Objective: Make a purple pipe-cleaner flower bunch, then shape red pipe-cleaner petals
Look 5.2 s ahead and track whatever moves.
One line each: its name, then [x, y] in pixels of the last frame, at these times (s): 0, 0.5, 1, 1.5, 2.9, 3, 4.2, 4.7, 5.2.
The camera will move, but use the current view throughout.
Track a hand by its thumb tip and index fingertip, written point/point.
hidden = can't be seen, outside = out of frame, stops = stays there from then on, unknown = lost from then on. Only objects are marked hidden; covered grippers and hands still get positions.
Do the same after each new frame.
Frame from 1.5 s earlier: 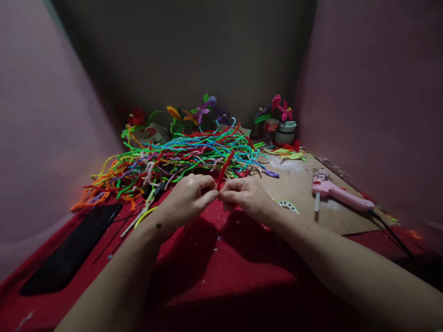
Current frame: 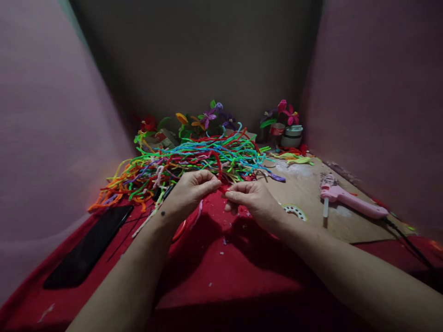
red pipe cleaner: [223, 186] [223, 187] [224, 189] [225, 189] [225, 187] [225, 187] [233, 180] [240, 177] [236, 181]
left hand: [222, 184]/[218, 192] [224, 188]/[215, 197] [223, 188]/[219, 196] [224, 187]/[224, 194] [227, 180]/[221, 192] [227, 179]/[221, 190] [232, 180]/[228, 185] [240, 197]/[236, 186] [237, 192]/[232, 195]
right hand: [224, 193]/[227, 201] [226, 194]/[222, 197] [226, 194]/[222, 203] [227, 194]/[227, 201] [224, 197]/[228, 209] [224, 198]/[225, 208] [230, 189]/[231, 191] [236, 184]/[242, 183] [236, 190]/[237, 190]

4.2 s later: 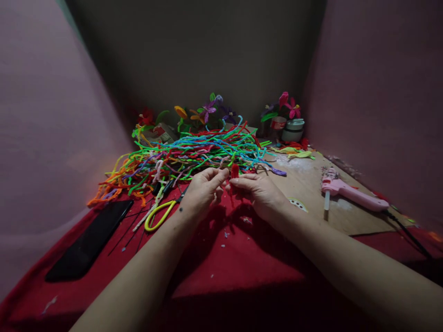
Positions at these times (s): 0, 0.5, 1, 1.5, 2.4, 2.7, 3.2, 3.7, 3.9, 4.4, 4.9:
left hand: [233, 173]/[228, 179] [241, 190]/[237, 179] [238, 185]/[233, 188] [233, 192]/[232, 195] [236, 186]/[234, 184] [236, 181]/[234, 182] [234, 183]/[233, 184] [241, 184]/[238, 187] [238, 181]/[235, 189] [239, 192]/[232, 182] [240, 196]/[237, 189]
right hand: [231, 182]/[232, 185] [237, 177]/[243, 177] [237, 184]/[238, 183] [235, 188]/[233, 186] [235, 182]/[235, 183] [235, 182]/[236, 185] [235, 185]/[239, 187] [237, 183]/[238, 185] [236, 184]/[240, 187] [231, 182]/[234, 185] [237, 182]/[239, 183]

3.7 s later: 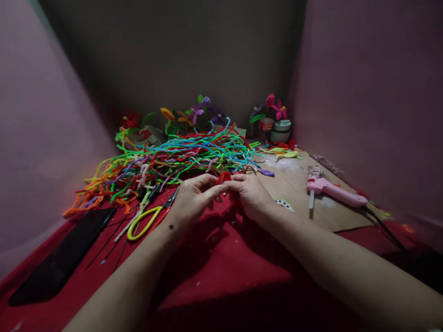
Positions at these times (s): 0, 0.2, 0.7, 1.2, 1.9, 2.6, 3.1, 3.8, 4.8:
red pipe cleaner: [225, 178] [224, 178] [220, 179] [224, 182] [225, 181] [227, 181] [217, 175] stops
left hand: [227, 187]/[225, 190] [224, 185]/[221, 192] [225, 196]/[219, 185] [227, 199]/[224, 191] [225, 191]/[221, 193] [226, 191]/[226, 194] [217, 180]/[217, 186] [219, 186]/[218, 184] [221, 185]/[217, 181]
right hand: [223, 186]/[224, 188] [223, 187]/[226, 190] [217, 185]/[220, 188] [223, 185]/[225, 186] [222, 178]/[226, 185] [220, 177]/[224, 184] [220, 187]/[224, 188] [221, 178]/[222, 179] [219, 181]/[219, 192]

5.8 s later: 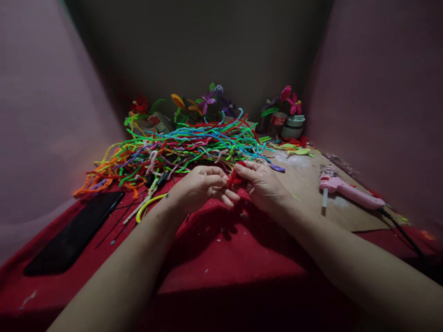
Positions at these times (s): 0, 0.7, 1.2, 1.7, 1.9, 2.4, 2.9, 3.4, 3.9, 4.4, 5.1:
red pipe cleaner: [233, 174] [232, 177] [232, 181] [231, 169] [232, 168] [221, 172] [225, 178] [223, 178] [226, 178] stops
left hand: [230, 186]/[228, 184] [233, 183]/[230, 186] [222, 193]/[225, 194] [232, 183]/[232, 188] [228, 181]/[227, 182] [226, 178]/[227, 176] [227, 178]/[225, 180] [220, 168]/[222, 173] [231, 174]/[226, 183] [226, 172]/[226, 172] [230, 167]/[230, 168]
right hand: [234, 167]/[236, 173] [229, 174]/[231, 178] [231, 172]/[236, 176] [230, 173]/[233, 176] [228, 175]/[232, 182] [222, 183]/[229, 196] [224, 185]/[225, 197] [224, 186]/[228, 195] [224, 183]/[226, 194] [226, 183]/[228, 192] [228, 184]/[228, 191]

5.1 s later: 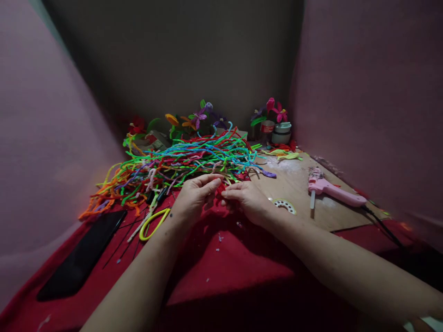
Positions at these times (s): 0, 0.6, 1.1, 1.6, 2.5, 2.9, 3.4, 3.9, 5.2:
red pipe cleaner: [221, 189] [222, 190] [223, 191] [222, 191] [220, 193] [221, 192] [220, 190] [221, 190] [227, 179]
left hand: [223, 181]/[224, 181] [223, 182]/[220, 190] [228, 190]/[224, 195] [224, 192]/[221, 197] [220, 188]/[217, 193] [219, 190]/[217, 198] [220, 185]/[215, 187] [219, 184]/[216, 190] [225, 191]/[223, 197]
right hand: [223, 197]/[223, 204] [223, 194]/[226, 199] [225, 195]/[226, 194] [218, 202]/[223, 207] [222, 202]/[223, 208] [221, 202]/[222, 209] [221, 199]/[225, 205] [220, 199]/[226, 204] [226, 187]/[234, 196]

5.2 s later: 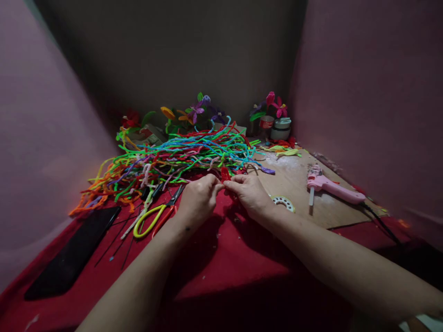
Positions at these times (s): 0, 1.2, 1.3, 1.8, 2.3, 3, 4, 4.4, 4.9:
red pipe cleaner: [225, 175] [233, 174] [234, 173] [235, 172] [234, 174] [234, 174] [230, 173] [228, 176] [232, 174]
left hand: [223, 187]/[220, 193] [232, 190]/[222, 201] [231, 191]/[223, 200] [231, 190]/[227, 192] [228, 190]/[223, 195] [224, 183]/[226, 183] [211, 174]/[209, 175] [218, 178]/[224, 197] [214, 193]/[220, 191]
right hand: [224, 183]/[232, 192] [228, 180]/[234, 188] [228, 179]/[236, 187] [229, 177]/[235, 184] [227, 180]/[233, 183] [225, 181]/[231, 185] [228, 179]/[233, 183] [222, 182]/[222, 187] [223, 180]/[225, 185]

